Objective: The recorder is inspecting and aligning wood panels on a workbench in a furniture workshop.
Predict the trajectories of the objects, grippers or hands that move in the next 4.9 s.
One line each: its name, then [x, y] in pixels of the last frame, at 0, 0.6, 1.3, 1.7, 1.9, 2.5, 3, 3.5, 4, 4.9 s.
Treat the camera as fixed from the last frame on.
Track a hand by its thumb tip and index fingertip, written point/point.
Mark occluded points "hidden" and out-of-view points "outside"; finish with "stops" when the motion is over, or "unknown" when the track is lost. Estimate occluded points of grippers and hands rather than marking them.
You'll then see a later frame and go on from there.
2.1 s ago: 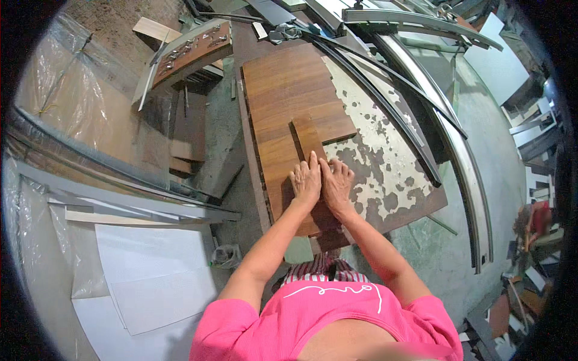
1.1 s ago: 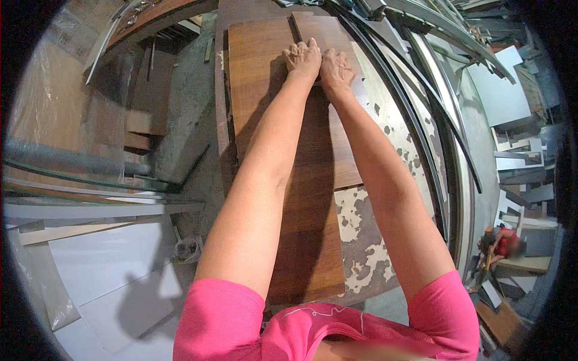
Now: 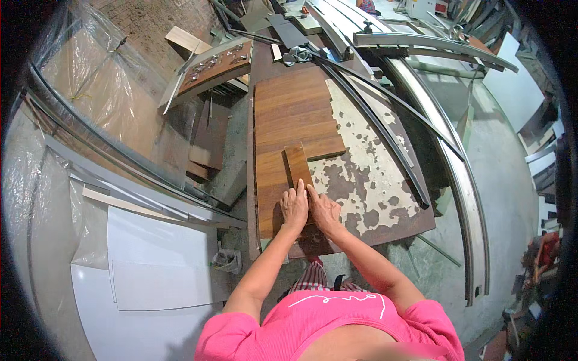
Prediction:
narrow brown wooden block: [301, 178] [315, 124] [311, 83] [313, 103] [322, 121] [328, 111] [323, 79] [318, 101] [296, 193] [302, 147]
left hand: [305, 192]/[300, 180] [317, 136]/[314, 126] [311, 88]/[309, 86] [315, 110]/[313, 103] [323, 128]/[319, 120] [329, 120]/[326, 112] [323, 84]/[322, 83] [317, 108]/[317, 104] [297, 209]/[296, 194] [301, 157]/[301, 145]
right hand: [313, 199]/[312, 185] [326, 142]/[323, 131] [316, 91]/[316, 87] [326, 114]/[322, 106] [335, 135]/[329, 122] [343, 127]/[336, 114] [332, 86]/[328, 82] [327, 115]/[325, 106] [309, 217]/[307, 200] [313, 167]/[312, 150]

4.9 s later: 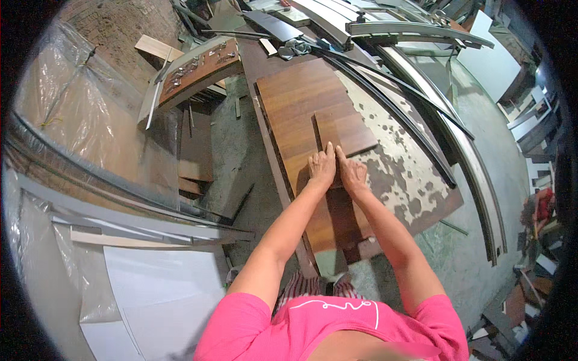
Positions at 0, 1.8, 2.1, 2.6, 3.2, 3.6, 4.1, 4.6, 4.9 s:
narrow brown wooden block: [331, 144] [339, 212] [339, 211] [318, 164] [300, 96] [299, 81] [312, 127] [322, 216] [319, 209]
left hand: [331, 155]/[328, 143] [342, 228]/[337, 213] [338, 224]/[333, 208] [324, 175]/[318, 160] [304, 103]/[300, 95] [302, 86]/[298, 81] [316, 136]/[311, 125] [330, 229]/[324, 212] [326, 220]/[319, 203]
right hand: [345, 165]/[341, 146] [357, 230]/[350, 213] [344, 227]/[351, 213] [329, 179]/[335, 168] [308, 104]/[312, 98] [305, 89]/[307, 83] [322, 141]/[323, 131] [336, 234]/[339, 222] [331, 224]/[334, 212]

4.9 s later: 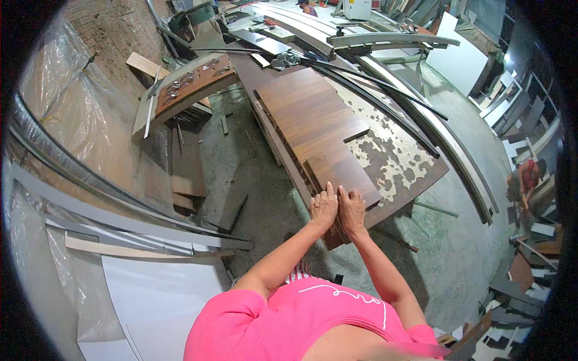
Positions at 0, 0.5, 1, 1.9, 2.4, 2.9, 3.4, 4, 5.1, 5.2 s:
narrow brown wooden block: [328, 187] [298, 125] [280, 89] [327, 171] [321, 181] [283, 120] [268, 89] [289, 122] [311, 141] [302, 128]
left hand: [335, 197]/[327, 182] [303, 133]/[296, 124] [283, 95]/[279, 90] [331, 181]/[324, 167] [326, 192]/[317, 178] [286, 126]/[280, 119] [267, 93]/[263, 90] [292, 128]/[288, 121] [314, 149]/[309, 138] [304, 133]/[299, 124]
right hand: [341, 198]/[342, 187] [308, 133]/[308, 124] [288, 94]/[289, 88] [340, 185]/[341, 171] [333, 192]/[333, 179] [292, 126]/[292, 118] [272, 91]/[273, 88] [301, 128]/[301, 120] [318, 163]/[322, 145] [309, 147]/[312, 130]

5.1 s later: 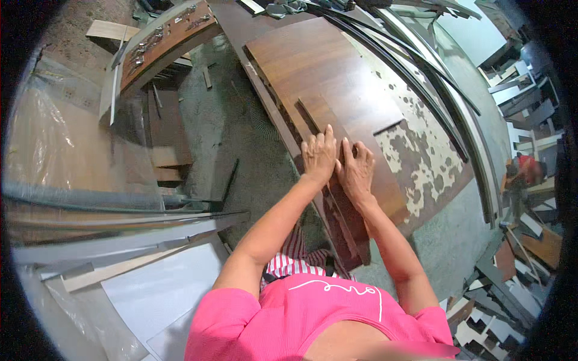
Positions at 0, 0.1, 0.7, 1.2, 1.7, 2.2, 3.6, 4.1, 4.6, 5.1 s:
narrow brown wooden block: [330, 131] [316, 109] [289, 37] [324, 101] [354, 140] [314, 59] [357, 154] [348, 100] [317, 34] [323, 51]
left hand: [333, 141]/[326, 125] [319, 116]/[312, 102] [291, 43]/[284, 36] [332, 112]/[320, 98] [359, 156]/[350, 136] [319, 67]/[310, 56] [360, 165]/[355, 146] [354, 111]/[345, 95] [325, 38]/[317, 33] [326, 49]/[319, 47]
right hand: [338, 162]/[346, 139] [325, 136]/[331, 114] [295, 49]/[296, 41] [341, 127]/[339, 109] [366, 168]/[372, 152] [325, 76]/[326, 62] [364, 183]/[372, 165] [358, 125]/[362, 108] [329, 48]/[331, 36] [334, 61]/[334, 49]

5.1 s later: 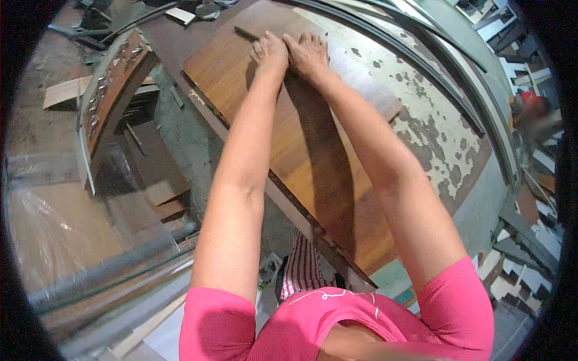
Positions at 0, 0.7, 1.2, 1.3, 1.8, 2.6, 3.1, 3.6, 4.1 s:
narrow brown wooden block: [271, 42] [351, 141] [342, 91] [336, 83] [299, 34] [268, 13] [301, 50] [333, 127] [316, 88]
left hand: [274, 37]/[266, 38] [359, 150]/[340, 135] [352, 102]/[335, 88] [347, 93]/[329, 80] [298, 42]/[284, 36] [267, 19]/[257, 20] [303, 56]/[292, 51] [338, 137]/[323, 121] [319, 97]/[304, 85]
right hand: [288, 49]/[284, 35] [372, 165]/[371, 143] [367, 119]/[362, 95] [362, 109]/[356, 86] [313, 54]/[307, 36] [275, 23]/[277, 15] [319, 67]/[315, 50] [348, 155]/[347, 127] [334, 117]/[329, 89]

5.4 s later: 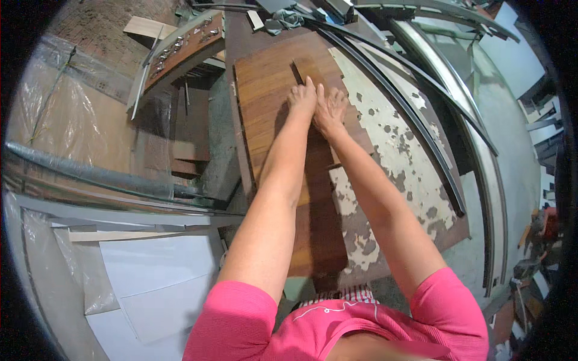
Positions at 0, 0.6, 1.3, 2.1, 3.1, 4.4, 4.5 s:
narrow brown wooden block: [312, 83] [306, 200] [303, 113] [292, 59] [310, 245] [271, 56] [274, 56]
left hand: [312, 87]/[305, 78] [311, 211]/[302, 192] [308, 122]/[298, 109] [285, 59]/[278, 58] [316, 257]/[311, 238] [269, 60]/[267, 54] [271, 59]/[268, 54]
right hand: [317, 101]/[321, 85] [314, 233]/[321, 210] [310, 138]/[313, 118] [288, 65]/[293, 59] [317, 275]/[324, 257] [269, 64]/[276, 61] [270, 63]/[277, 61]

